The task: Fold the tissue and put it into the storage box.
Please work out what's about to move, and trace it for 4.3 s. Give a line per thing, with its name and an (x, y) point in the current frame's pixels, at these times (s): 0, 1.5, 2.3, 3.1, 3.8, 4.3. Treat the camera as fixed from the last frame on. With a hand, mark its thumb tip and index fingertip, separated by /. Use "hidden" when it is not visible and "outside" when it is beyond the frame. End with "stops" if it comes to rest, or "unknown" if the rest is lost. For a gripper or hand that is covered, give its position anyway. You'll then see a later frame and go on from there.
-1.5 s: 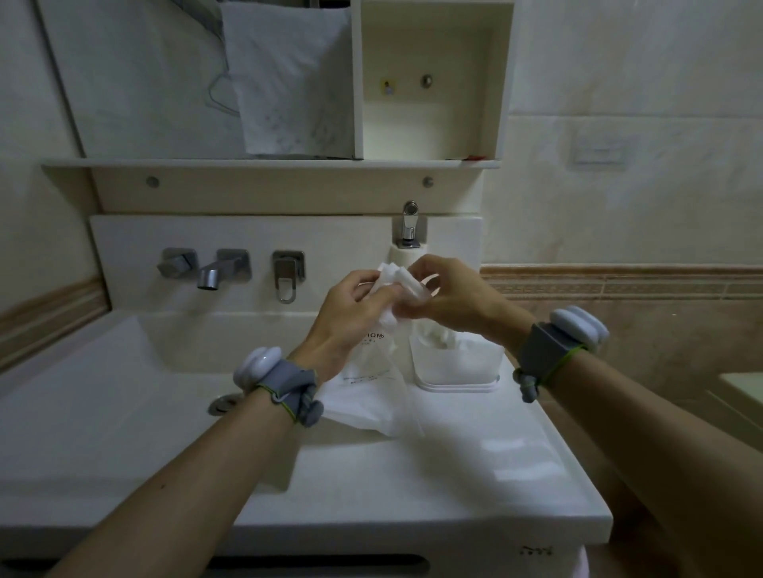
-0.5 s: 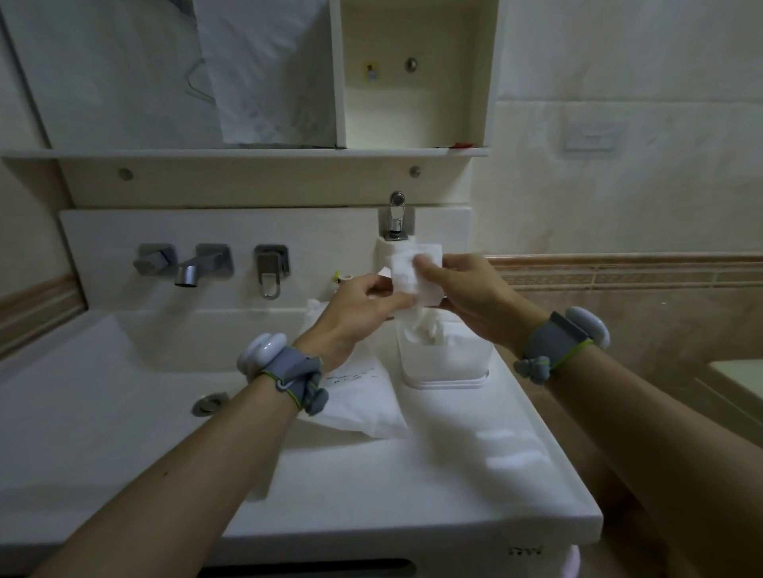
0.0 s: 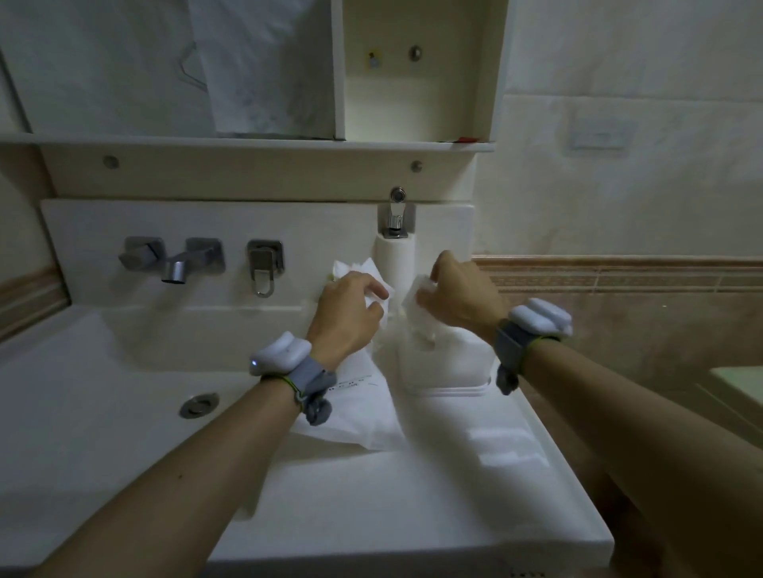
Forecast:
white tissue: (360, 275) (369, 288) (408, 271) (410, 313) (410, 315) (418, 308)
left hand: (372, 300)/(385, 292) (406, 318)/(396, 324) (419, 286)/(409, 254) (408, 295)/(418, 300) (400, 295)/(410, 300) (424, 302)/(426, 293)
right hand: (418, 288)/(438, 278) (395, 313)/(394, 289) (422, 269)/(417, 275) (422, 304)/(419, 296) (415, 319)/(415, 287) (436, 287)/(438, 282)

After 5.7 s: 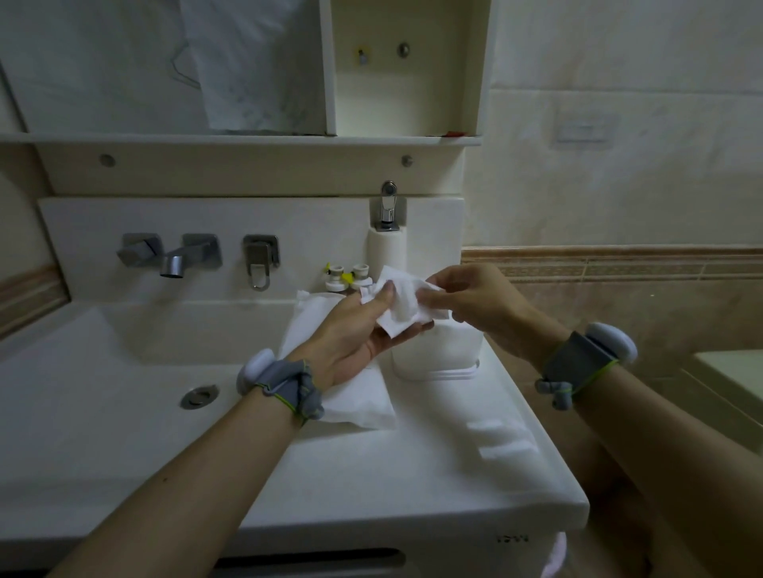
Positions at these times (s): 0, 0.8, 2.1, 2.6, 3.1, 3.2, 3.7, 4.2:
white tissue: (404, 300) (402, 300) (394, 304) (400, 302) (402, 318) (404, 313) (396, 314) (407, 304)
left hand: (394, 283)/(413, 287) (400, 293)/(400, 284) (385, 304)/(394, 283) (406, 302)/(404, 278) (407, 288)/(414, 293) (408, 296)/(414, 296) (360, 259)/(417, 281) (410, 330)/(418, 289)
right hand: (417, 291)/(418, 292) (418, 277)/(419, 309) (429, 260)/(418, 254) (427, 269)/(421, 264) (432, 254)/(426, 245) (439, 246)/(432, 239) (391, 288)/(390, 280) (416, 268)/(415, 275)

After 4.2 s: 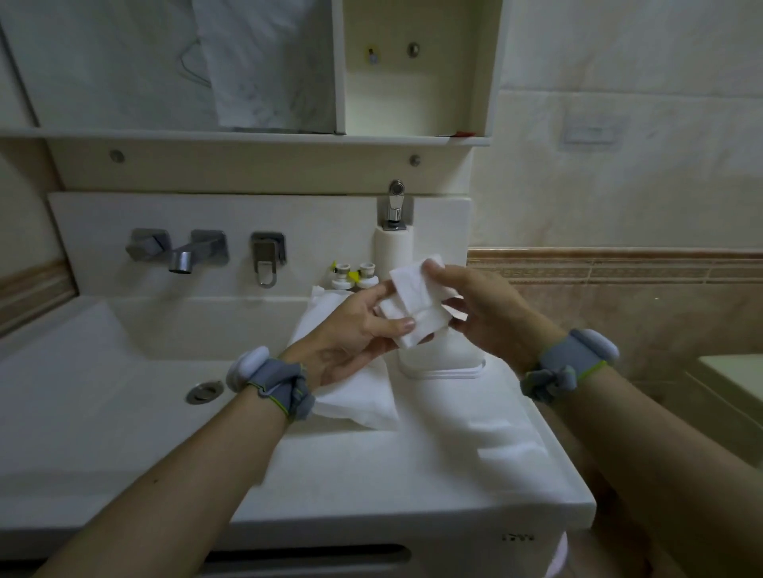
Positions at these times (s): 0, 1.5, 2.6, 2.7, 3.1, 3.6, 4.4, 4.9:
white tissue: (415, 303) (401, 305) (403, 309) (402, 309) (397, 299) (390, 301) (399, 299) (398, 302)
left hand: (418, 328)/(427, 288) (382, 290)/(398, 285) (386, 293)/(404, 287) (385, 295)/(403, 286) (406, 296)/(406, 283) (406, 304)/(393, 279) (409, 314)/(389, 278) (408, 321)/(391, 302)
right hand: (425, 267)/(423, 274) (404, 302)/(406, 290) (400, 289)/(406, 299) (398, 291)/(407, 297) (407, 279)/(407, 285) (406, 294)/(415, 291) (425, 277)/(413, 293) (415, 291)/(406, 293)

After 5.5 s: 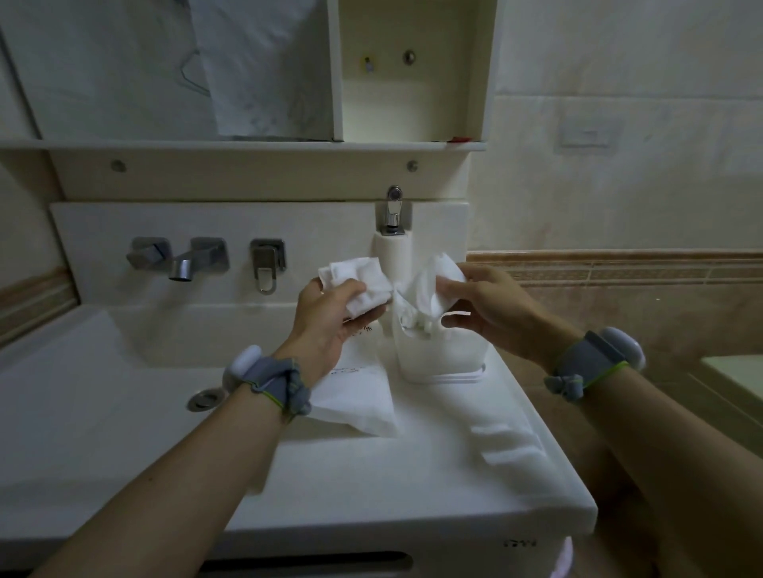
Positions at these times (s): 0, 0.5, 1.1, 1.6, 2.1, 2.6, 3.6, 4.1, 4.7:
white tissue: (359, 284) (377, 292) (361, 300) (381, 275) (364, 278) (364, 276) (393, 290) (397, 294) (372, 264)
white tissue: (434, 286) (425, 302) (416, 307) (430, 285) (426, 283) (434, 296) (417, 305) (425, 307) (436, 310)
left hand: (367, 287)/(361, 276) (412, 304)/(401, 281) (382, 294)/(380, 286) (415, 292)/(408, 277) (407, 299)/(386, 271) (422, 291)/(405, 280) (397, 300)/(386, 298) (400, 312)/(392, 306) (401, 241)/(401, 263)
right hand: (433, 283)/(422, 284) (416, 292)/(407, 288) (415, 311)/(417, 298) (418, 309)/(408, 274) (423, 286)/(423, 271) (427, 299)/(433, 291) (415, 297)/(431, 297) (409, 313)/(425, 291) (418, 253)/(416, 260)

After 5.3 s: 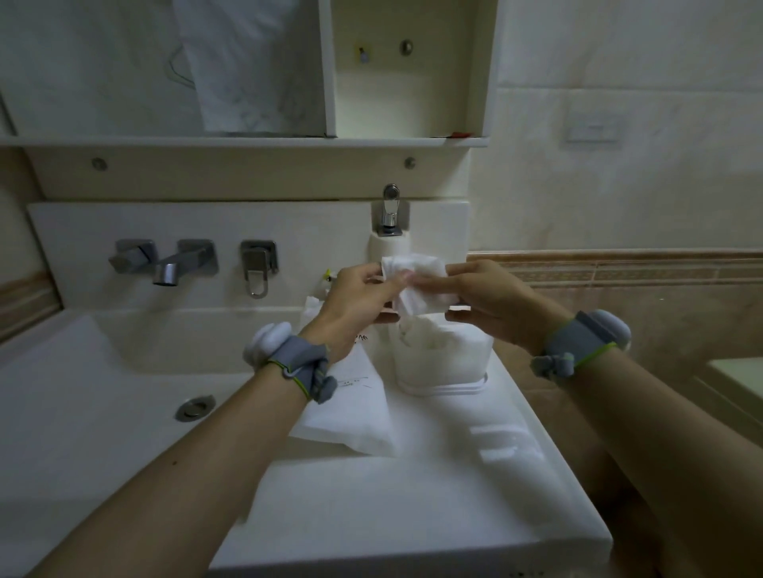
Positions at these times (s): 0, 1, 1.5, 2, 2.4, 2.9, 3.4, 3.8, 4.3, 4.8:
white plastic tissue bag: (352, 396) (352, 396) (352, 396) (352, 396) (352, 396) (352, 396) (352, 396) (333, 383) (298, 348) (342, 267)
white tissue: (417, 282) (402, 300) (400, 302) (411, 316) (404, 304) (403, 302) (411, 314) hidden hidden hidden
left hand: (409, 270)/(409, 276) (419, 327)/(397, 331) (403, 324)/(397, 309) (399, 314)/(407, 312) (398, 318)/(408, 315) (412, 321)/(407, 328) (384, 262)/(368, 255) (334, 330)/(307, 338) (311, 296)/(313, 286) (312, 280)/(323, 309)
right hand: (415, 278)/(418, 286) (412, 310)/(420, 309) (392, 313)/(415, 319) (413, 342)/(408, 315) (404, 335)/(404, 324) (399, 338)/(409, 324) (458, 268)/(457, 275) (358, 318)/(367, 315) (363, 258)/(368, 292) (393, 249)/(382, 264)

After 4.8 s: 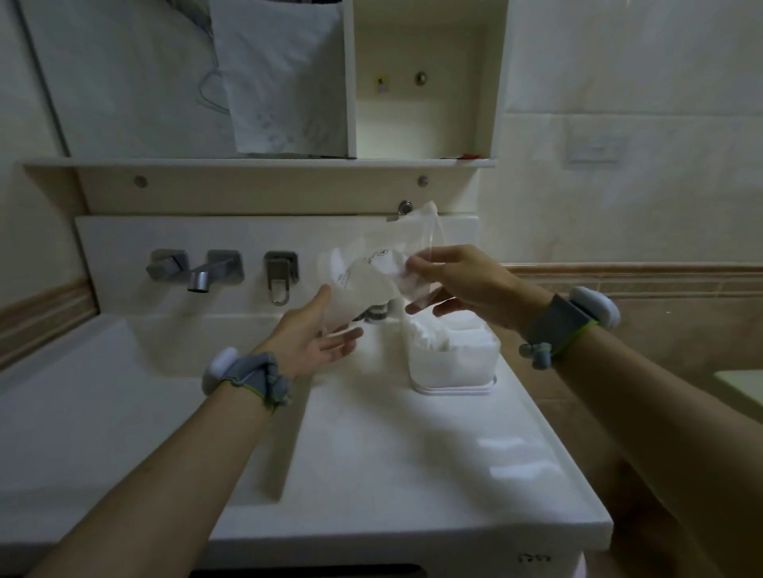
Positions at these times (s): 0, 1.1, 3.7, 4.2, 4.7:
white plastic tissue bag: (372, 272) (369, 310) (385, 318) (343, 320) (368, 333)
left hand: (336, 287)/(345, 314) (325, 269)/(324, 299) (351, 278)/(352, 290) (283, 299)/(278, 317) (321, 369)/(304, 370)
right hand: (411, 259)/(401, 272) (401, 331)/(392, 329) unknown

